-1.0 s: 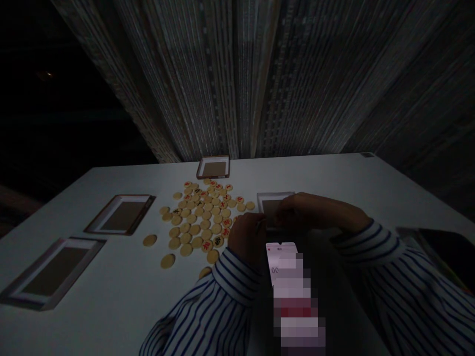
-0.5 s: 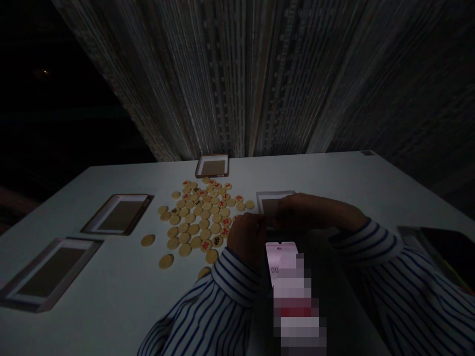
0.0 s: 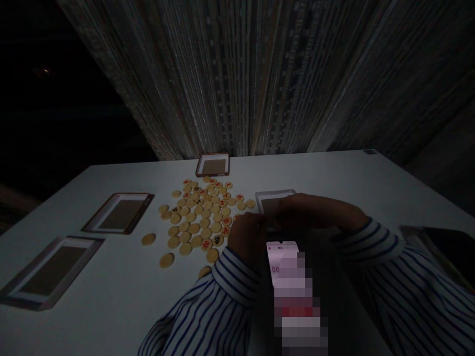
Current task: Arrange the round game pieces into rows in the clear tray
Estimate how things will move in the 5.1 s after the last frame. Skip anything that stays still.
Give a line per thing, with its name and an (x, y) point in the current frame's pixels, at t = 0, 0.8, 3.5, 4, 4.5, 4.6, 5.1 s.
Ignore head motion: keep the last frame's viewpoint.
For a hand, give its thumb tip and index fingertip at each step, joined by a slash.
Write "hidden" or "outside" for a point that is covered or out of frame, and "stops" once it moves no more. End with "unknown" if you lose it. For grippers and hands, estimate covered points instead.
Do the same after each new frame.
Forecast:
left hand: (261, 223)/(265, 220) (271, 227)/(269, 222) (269, 229)/(269, 225) (269, 229)/(268, 224) (269, 229)/(268, 224) (269, 226)/(267, 223) (253, 212)/(255, 207)

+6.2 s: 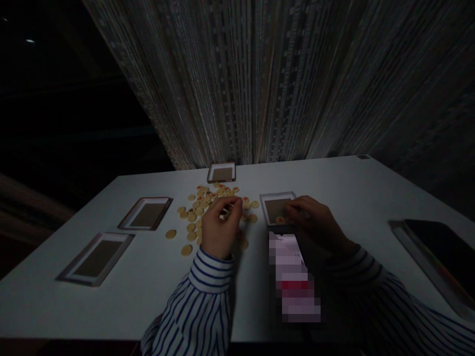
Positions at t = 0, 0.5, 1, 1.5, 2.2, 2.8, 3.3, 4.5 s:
left hand: (239, 202)/(241, 202) (219, 202)/(220, 201) (223, 213)/(224, 213) (227, 223)/(229, 217) (232, 230)/(235, 223) (234, 229)/(237, 223) (235, 230)/(239, 224) (234, 227)/(237, 218)
right hand: (287, 209)/(283, 211) (290, 207)/(286, 209) (288, 208)/(285, 208) (277, 203)/(274, 201) (264, 216)/(260, 212) stops

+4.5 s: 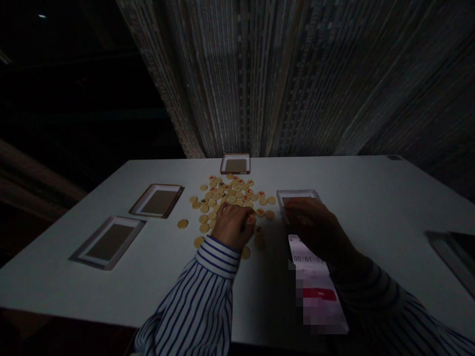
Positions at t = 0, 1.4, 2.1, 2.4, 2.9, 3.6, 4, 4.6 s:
round wooden game piece with red character: hidden (266, 214) (279, 204) (273, 192) (283, 185) (296, 206) (294, 206) (292, 205)
left hand: (250, 222)/(254, 214) (266, 219)/(264, 208) (277, 208)/(276, 196) (272, 195)/(267, 181) (283, 188)/(277, 173) (294, 208)/(295, 199) stops
right hand: (290, 215)/(284, 210) (324, 198)/(315, 197) (332, 194)/(324, 193) (331, 195)/(323, 193) (333, 194)/(324, 193) (310, 185)/(304, 187) (298, 199)/(296, 202) (294, 204)/(291, 206)

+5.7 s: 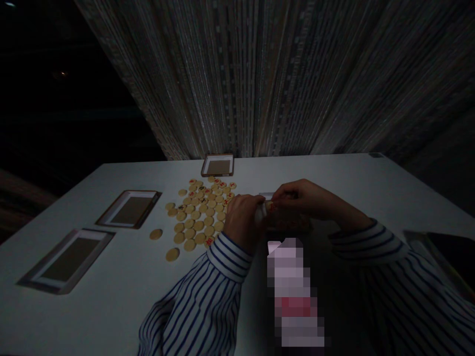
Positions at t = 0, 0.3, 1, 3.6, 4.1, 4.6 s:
left hand: (266, 215)/(264, 201) (261, 221)/(262, 204) (266, 230)/(265, 208) stops
right hand: (273, 205)/(272, 206) (274, 205)/(273, 207) (271, 215)/(268, 218) (274, 226)/(272, 229) (275, 225)/(270, 229) (285, 223)/(280, 225)

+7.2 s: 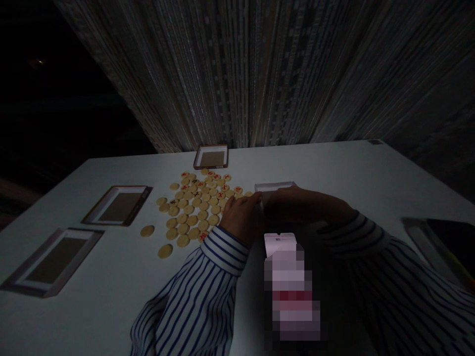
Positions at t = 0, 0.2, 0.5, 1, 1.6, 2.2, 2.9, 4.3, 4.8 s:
left hand: (264, 220)/(261, 195) (264, 221)/(261, 194) (264, 221)/(260, 194) (264, 220)/(260, 194) (262, 222)/(261, 194) (263, 223)/(262, 194) (262, 222)/(261, 195) (262, 215)/(261, 194) (246, 194)/(248, 195)

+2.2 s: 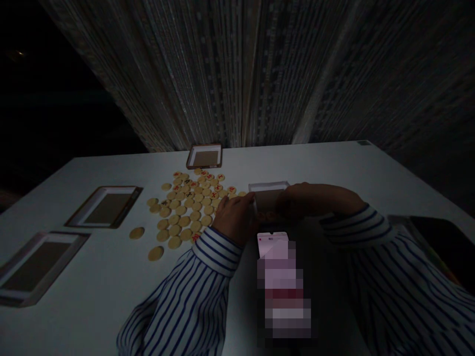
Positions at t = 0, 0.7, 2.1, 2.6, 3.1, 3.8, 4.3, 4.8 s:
left hand: (256, 222)/(255, 194) (255, 222)/(254, 195) (255, 215)/(254, 194) (239, 194)/(241, 195) (200, 224)/(204, 219) (159, 258)/(164, 252) (162, 259)/(166, 254) (167, 261)/(170, 255)
right hand: (287, 215)/(279, 217) (295, 207)/(284, 211) (292, 195)/(288, 201) (291, 201)/(289, 205) (310, 201)/(305, 206) (291, 214)/(288, 220) (301, 206)/(297, 206) (292, 212)/(293, 210)

